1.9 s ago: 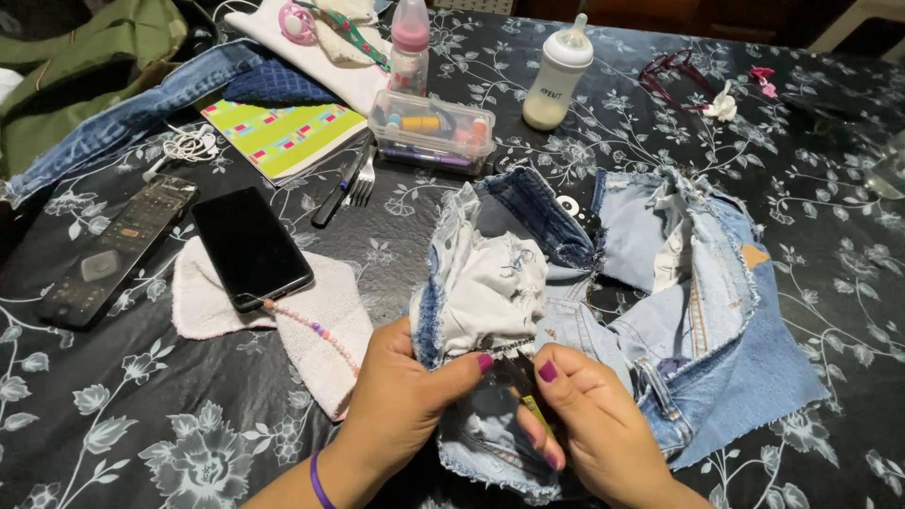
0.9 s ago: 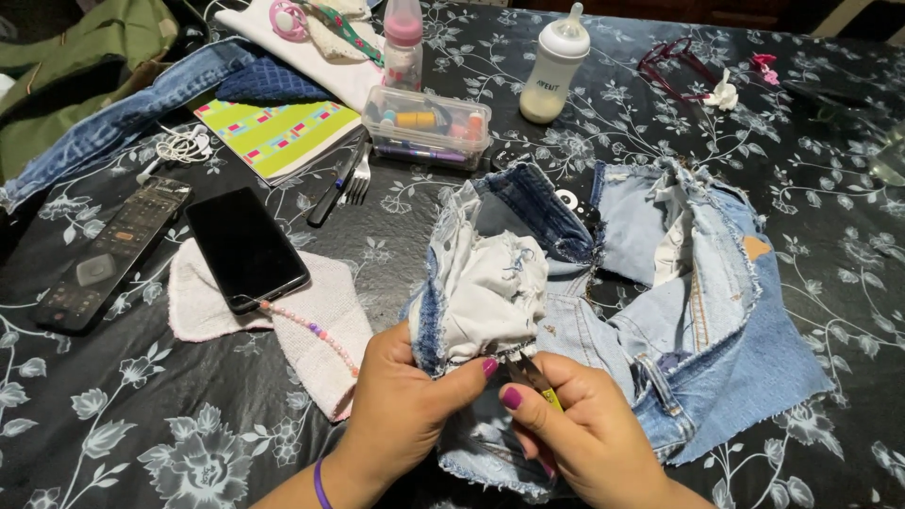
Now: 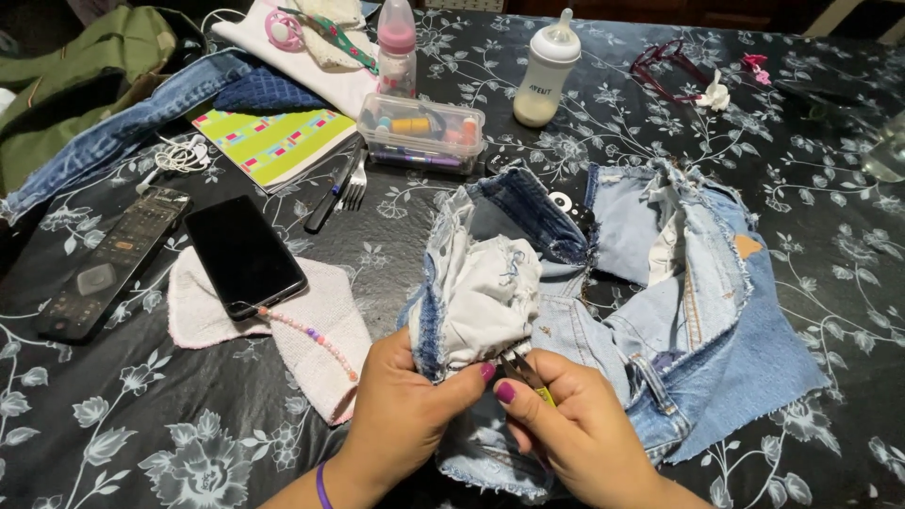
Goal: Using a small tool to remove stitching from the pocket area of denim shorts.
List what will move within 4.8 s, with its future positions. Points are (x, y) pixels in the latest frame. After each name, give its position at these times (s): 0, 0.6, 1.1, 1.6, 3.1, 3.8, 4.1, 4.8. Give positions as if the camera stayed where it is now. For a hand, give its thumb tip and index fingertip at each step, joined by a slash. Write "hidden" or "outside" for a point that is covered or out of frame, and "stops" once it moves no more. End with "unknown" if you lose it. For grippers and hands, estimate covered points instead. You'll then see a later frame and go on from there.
yellow thread snips: (533, 383) (521, 395) (517, 393) (528, 398) (532, 399) (527, 403) (534, 415) (535, 397)
left hand: (492, 364)/(495, 330) (487, 363)/(486, 345) (479, 358)/(478, 341) (477, 353)/(485, 322) (485, 360)/(490, 334) (481, 363)/(483, 342) (471, 353)/(480, 323) (476, 357)/(476, 336)
right hand: (499, 387)/(514, 416) (529, 372)/(508, 399) (524, 369)/(504, 400) (532, 358)/(504, 396) (533, 364)/(506, 395) (535, 371)/(503, 400) (542, 390)/(514, 412) (538, 360)/(510, 402)

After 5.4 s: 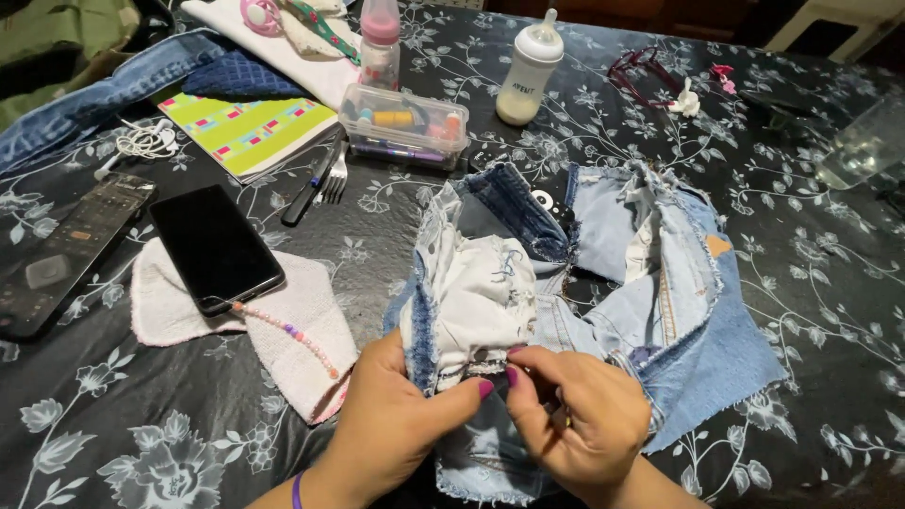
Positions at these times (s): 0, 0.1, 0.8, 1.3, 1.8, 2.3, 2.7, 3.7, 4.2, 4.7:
yellow thread snips: (557, 410) (554, 413) (554, 407) (558, 400) (580, 335) (588, 335) (596, 336) (577, 349) (560, 353) (576, 343)
left hand: (490, 381)/(488, 337) (491, 385)/(493, 348) (492, 376)/(496, 340) (489, 380)/(496, 345) (502, 397)/(500, 332) (512, 437)/(509, 394) (516, 427)/(512, 388) (519, 416)/(530, 366) (511, 416)/(525, 351) (515, 435)/(529, 357)
right hand: (516, 369)/(515, 358) (518, 368)/(512, 365) (516, 370)/(518, 353) (535, 367)/(526, 360) (534, 339)/(531, 289) (551, 342)/(548, 357) (559, 335)/(552, 318) (541, 369)/(524, 377) (522, 366)/(538, 387) (537, 357)/(542, 377)

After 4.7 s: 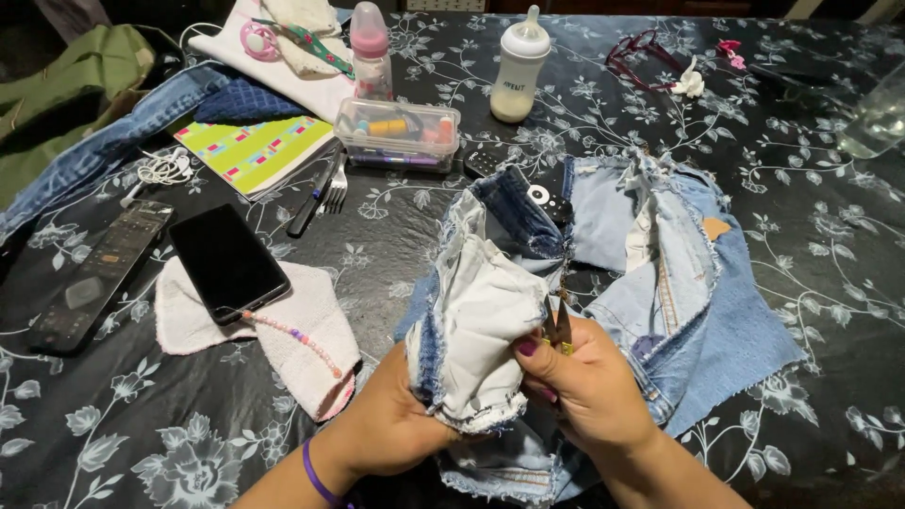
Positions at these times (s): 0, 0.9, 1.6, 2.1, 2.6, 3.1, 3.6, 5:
light blue denim shorts: (573, 314) (567, 319) (552, 299) (558, 311) (563, 302) (558, 313) (570, 313) (571, 306)
yellow thread snips: (559, 332) (551, 330) (540, 353) (578, 355) (585, 345) (594, 333) hidden (583, 322)
left hand: (490, 421)/(505, 347) (458, 402)/(486, 349) (454, 382)/(436, 400) (462, 371)/(468, 347) (438, 361)/(435, 318) (455, 371)/(442, 322) (430, 329)/(443, 312) (465, 392)/(452, 359)
right hand: (519, 347)/(528, 367) (515, 337)/(533, 365) (513, 333)/(514, 313) (557, 317)/(539, 307) (594, 324)/(548, 280) (512, 378)/(499, 312) (519, 347)/(524, 351) (542, 305)/(525, 279)

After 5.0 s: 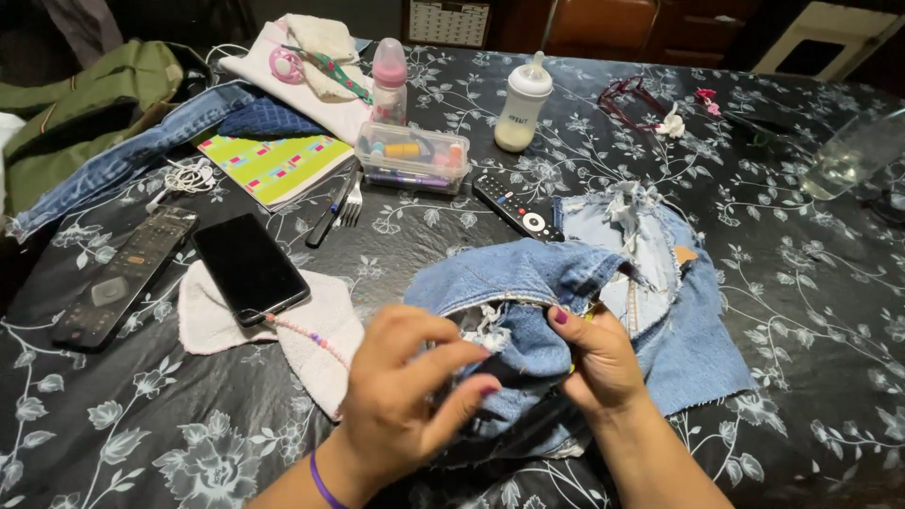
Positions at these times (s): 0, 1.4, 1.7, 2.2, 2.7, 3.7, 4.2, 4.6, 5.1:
light blue denim shorts: (573, 318) (537, 332) (530, 339) (531, 340) (554, 358) (547, 340) (541, 328) (542, 322) (538, 320)
yellow thread snips: (583, 332) (679, 280) (655, 308) (574, 405) (595, 445) (534, 377) (509, 365) (487, 355) (485, 352)
left hand: (494, 381)/(482, 353) (452, 343)/(458, 345) (454, 350)/(456, 363) (439, 387)/(484, 388) (455, 399)/(478, 396) (464, 382)/(422, 366) (450, 352)/(418, 347) (460, 356)/(419, 355) (461, 359)/(424, 356)
right hand: (547, 316)/(530, 293) (649, 274)/(667, 265) (643, 298)/(626, 267) (516, 417)/(525, 418) (529, 448)/(527, 446) (504, 378)/(502, 383) (513, 360)/(493, 349) (503, 349)/(483, 348) (505, 338)/(504, 365)

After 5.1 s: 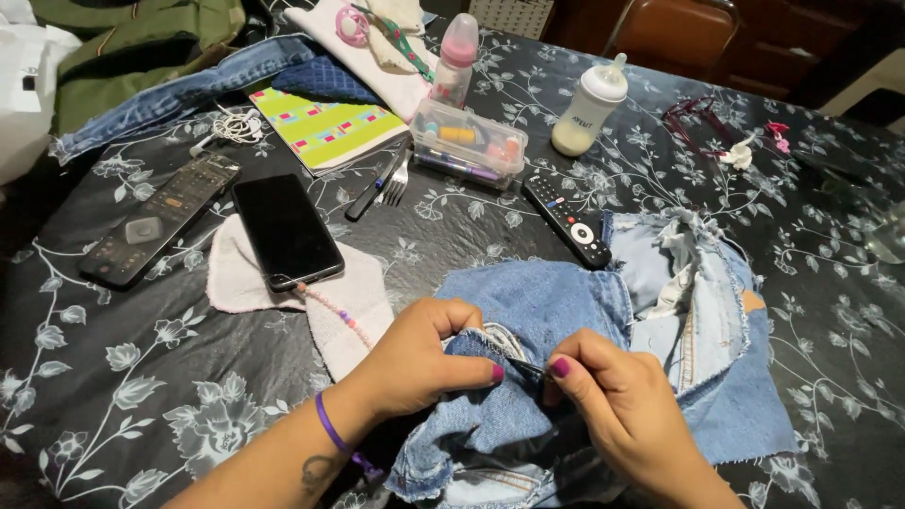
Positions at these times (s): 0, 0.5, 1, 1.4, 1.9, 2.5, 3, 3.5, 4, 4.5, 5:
light blue denim shorts: (594, 346) (592, 347) (594, 348) (594, 351) (596, 347) (622, 350) (618, 352) (614, 350) (616, 355) (616, 359) (619, 362)
yellow thread snips: (532, 370) (521, 370) (526, 368) (568, 368) (579, 379) (549, 414) (559, 371) (574, 367) (545, 421) (539, 394) (565, 430)
left hand: (501, 372)/(463, 362) (505, 384)/(463, 371) (503, 382)/(475, 370) (502, 386)/(480, 379) (517, 361)/(516, 349) (519, 375)/(507, 379) (510, 380)/(528, 387) (497, 377)/(518, 377) (521, 453)/(540, 449) (440, 311)/(461, 300) (450, 386)/(515, 353)
right hand: (558, 360)/(549, 388) (545, 360)/(539, 383) (547, 368)/(540, 360) (582, 355)/(559, 351) (537, 418)/(538, 359) (534, 428)/(551, 394) (520, 401)/(535, 398) (542, 387)/(567, 347) (519, 437)/(531, 415) (523, 412)/(531, 373) (509, 430)/(567, 432)

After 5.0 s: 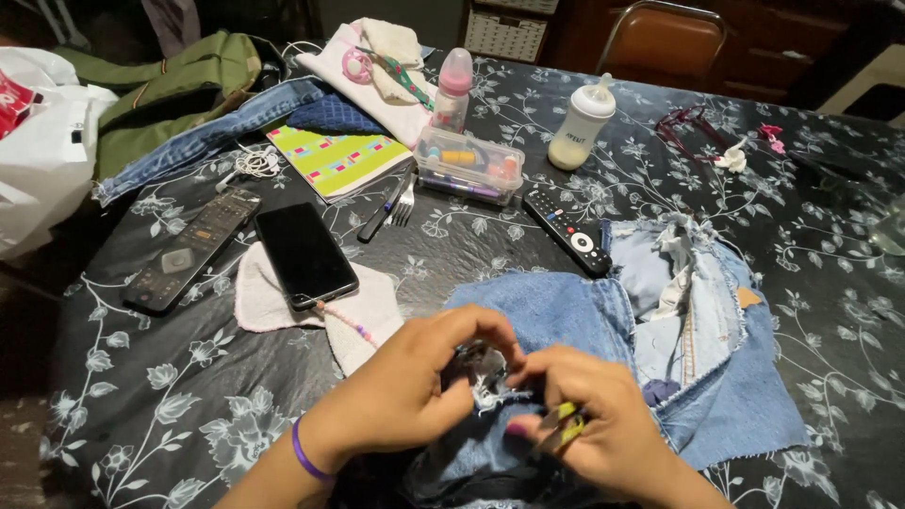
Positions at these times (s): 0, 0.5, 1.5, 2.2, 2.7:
yellow thread snips: (563, 421) (650, 449) (620, 368) (594, 399) (591, 399)
left hand: (454, 384)/(511, 351) (503, 391)/(500, 394) (523, 438)/(531, 385) (520, 435)/(535, 382) (522, 437)/(548, 388)
right hand: (511, 424)/(565, 424) (567, 452)/(648, 440) (588, 393)/(609, 395) (583, 420)/(590, 397) (576, 418)/(584, 399)

